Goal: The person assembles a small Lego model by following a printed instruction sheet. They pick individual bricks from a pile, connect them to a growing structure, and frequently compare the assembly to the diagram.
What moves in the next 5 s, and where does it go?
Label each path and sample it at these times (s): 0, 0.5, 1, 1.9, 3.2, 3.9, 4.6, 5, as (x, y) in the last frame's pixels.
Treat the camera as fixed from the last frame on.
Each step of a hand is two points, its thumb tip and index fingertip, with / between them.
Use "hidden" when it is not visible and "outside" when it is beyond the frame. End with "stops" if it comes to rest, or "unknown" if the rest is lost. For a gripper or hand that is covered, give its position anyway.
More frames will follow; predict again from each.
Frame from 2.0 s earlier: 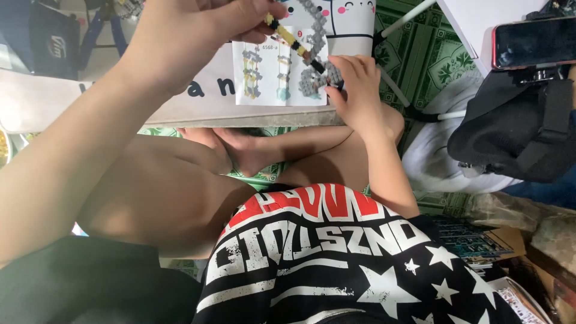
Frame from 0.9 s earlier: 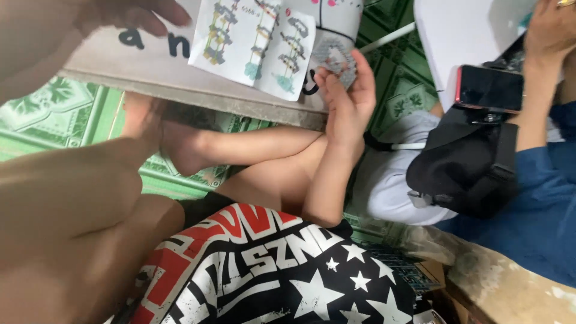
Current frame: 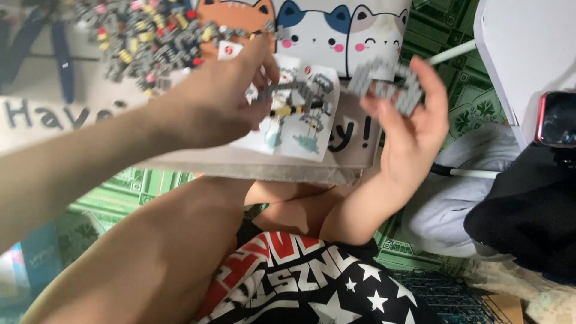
gray oval brick assembly: (387, 84) (383, 84) (368, 83) (361, 85) (369, 79) (371, 78) (366, 81) (366, 81)
yellow-black brick bar with gray arch: (292, 103) (285, 139) (288, 160) (285, 167) stops
printed instruction sheet: (286, 108) (286, 108) (275, 97) (272, 104) (269, 100) (273, 98) stops
left hand: (259, 108)/(266, 77) (250, 140)/(261, 114) (263, 165)/(275, 127) (252, 168)/(272, 133) (253, 169)/(271, 130) (252, 166)/(273, 128) (253, 164)/(269, 130) (252, 163)/(267, 134)
right hand: (382, 103)/(418, 61) (381, 101)/(409, 58) (363, 101)/(391, 58) (358, 102)/(383, 60) (366, 95)/(395, 55) (365, 96)/(395, 56) (363, 97)/(391, 57) (363, 100)/(390, 58)

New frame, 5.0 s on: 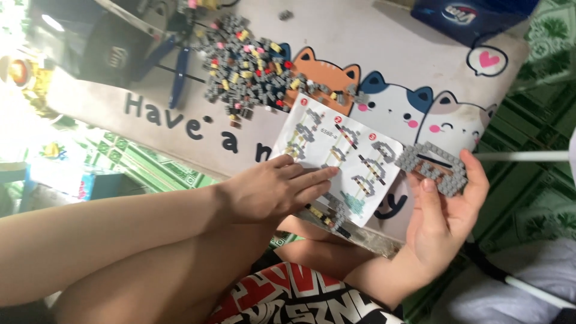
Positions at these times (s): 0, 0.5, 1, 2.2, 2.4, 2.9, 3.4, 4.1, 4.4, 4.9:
yellow-black brick bar with gray arch: (330, 217) (328, 218) (329, 220) (328, 216) (329, 216) (330, 218) (331, 219) (338, 218) (340, 221) (344, 221)
left hand: (302, 204)/(323, 183) (304, 207)/(322, 186) (299, 208)/(324, 186) (303, 213)/(330, 182) (302, 211)/(331, 182) (303, 212)/(332, 182) (304, 213)/(332, 183) (306, 216)/(331, 182) (307, 218)/(335, 186) (305, 214)/(340, 185)
right hand: (425, 184)/(464, 153) (421, 185)/(460, 154) (423, 183)/(461, 155) (419, 172)/(455, 146) (414, 165)/(448, 139) (419, 177)/(458, 149) stops

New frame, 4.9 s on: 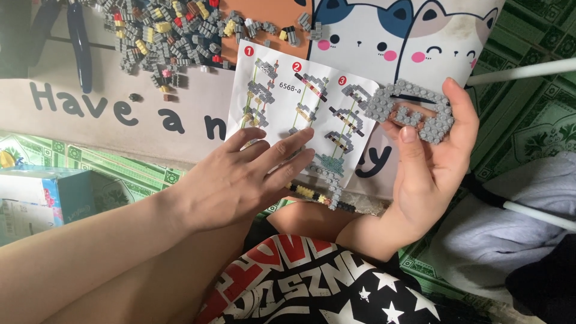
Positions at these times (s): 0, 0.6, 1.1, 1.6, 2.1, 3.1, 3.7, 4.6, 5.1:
gray oval brick assembly: (410, 110) (416, 122) (394, 130) (423, 126) (360, 83) (473, 145) (438, 159) (316, 166) (314, 157)
yellow-black brick bar with gray arch: (320, 189) (331, 181) (333, 195) (326, 210) (322, 206) (317, 192) (321, 194) (284, 166) (283, 157)
left hand: (276, 188)/(309, 149) (297, 185)/(312, 137) (296, 196)/(317, 155) (303, 215)/(319, 174) (289, 212)/(313, 170) (286, 190)/(311, 159) (292, 194)/(316, 162) (283, 192)/(315, 138) (289, 169)/(308, 129)
right hand: (401, 130)/(450, 84) (408, 141)/(467, 98) (382, 159)/(430, 104) (409, 151)/(456, 116) (363, 132)/(363, 101) (509, 167)/(509, 138) (473, 154)/(479, 131) (354, 170)/(359, 156) (350, 160)/(354, 147)

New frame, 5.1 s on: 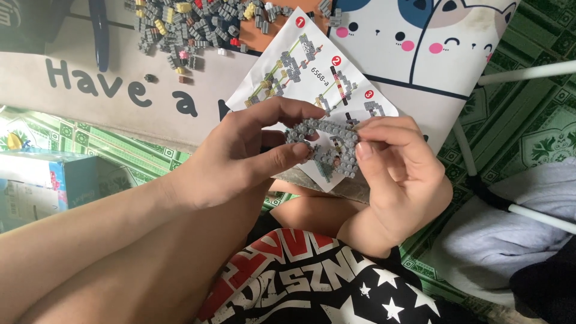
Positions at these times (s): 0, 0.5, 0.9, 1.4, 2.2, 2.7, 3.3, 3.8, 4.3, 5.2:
gray oval brick assembly: (324, 146) (321, 138) (332, 140) (335, 167) (350, 204) (322, 187) (316, 177) (314, 189) (307, 190) (311, 208)
yellow-black brick bar with gray arch: (292, 144) (293, 139) (306, 148) (312, 160) (344, 179) (328, 173) (333, 175) (334, 185) (332, 180) (329, 194)
left hand: (298, 156)/(318, 116) (296, 150)/(316, 110) (299, 159)/(323, 116) (306, 180)/(333, 129) (317, 208)/(327, 189) (309, 192)/(317, 163) (292, 174)/(313, 158) (283, 182)/(316, 168) (297, 177)/(319, 167) (296, 180)/(327, 179)
right hand: (360, 150)/(366, 136) (359, 142)/(361, 126) (334, 164)/(364, 112) (337, 178)/(378, 151) (353, 219)/(398, 192) (336, 192)/(345, 171) (326, 192)/(346, 177) (317, 208)/(352, 195) (332, 200)/(346, 190) (314, 218)/(336, 214)

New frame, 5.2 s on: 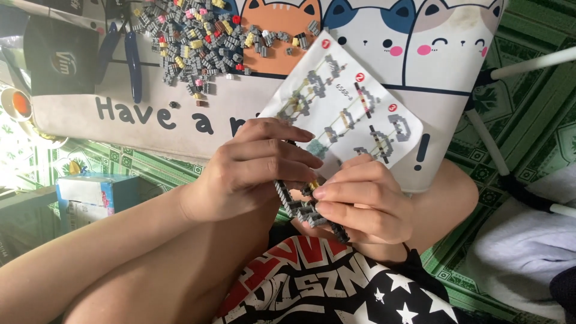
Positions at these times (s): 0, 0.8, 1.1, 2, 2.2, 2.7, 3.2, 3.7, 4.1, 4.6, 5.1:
gray oval brick assembly: (300, 206) (296, 135) (299, 158) (323, 181) (321, 180) (330, 168) (319, 144) (321, 148) (322, 145) (311, 157) (314, 156)
yellow-black brick bar with gray arch: (316, 193) (297, 127) (308, 152) (317, 147) (317, 145) (336, 161) (325, 133) (326, 130) (329, 126) (311, 138) (312, 139)
printed instruction sheet: (340, 112) (374, 132) (373, 125) stops
left hand: (288, 182)/(312, 179) (284, 140)/(287, 120) (298, 170)/(298, 147) (308, 177)/(324, 171) (314, 178)/(325, 170) (305, 178)/(315, 163) (305, 166)/(310, 135) (307, 170)/(312, 139) (311, 170)/(314, 132) (312, 187)/(317, 122) (309, 186)/(316, 127)
right hand: (304, 216)/(321, 211) (300, 167)/(317, 131) (307, 162)/(318, 144) (322, 179)/(330, 164) (320, 176)/(334, 162) (339, 170)/(371, 140) (307, 177)/(337, 119) (311, 177)/(324, 122) (313, 175)/(330, 122) (313, 177)/(334, 139) (311, 176)/(336, 146)

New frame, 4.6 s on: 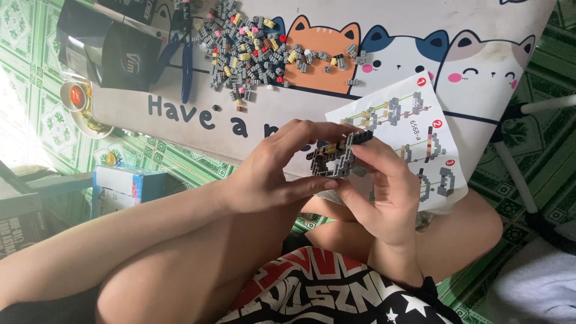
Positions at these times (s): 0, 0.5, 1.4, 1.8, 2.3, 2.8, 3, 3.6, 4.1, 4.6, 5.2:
gray oval brick assembly: (335, 164) (338, 163) (336, 155) (336, 164) (340, 190) (352, 178) (353, 176) (339, 183) (348, 175) (352, 172) (353, 176)
yellow-black brick bar with gray arch: (337, 147) (338, 147) (337, 151) (328, 159) (335, 181) (338, 188) (344, 188) (348, 164) (342, 162) (341, 168) (349, 168)
left hand: (334, 190)/(344, 131) (331, 189)/(343, 136) (324, 174)/(334, 139) (323, 182)/(328, 155) (326, 187)/(344, 181) (342, 207)/(345, 176) (340, 203)/(344, 180) (327, 170)/(335, 155) (328, 168)/(345, 153) (337, 188)/(348, 158) (322, 172)/(338, 159)
right hand: (335, 185)/(358, 150) (333, 183)/(359, 156) (332, 170)/(351, 149) (335, 168)/(353, 148) (347, 185)/(347, 179) (348, 190)/(350, 186) (353, 188)/(359, 190) (346, 192)/(358, 179) (352, 183)/(361, 166) (354, 178)/(364, 164) (338, 180)/(371, 164)

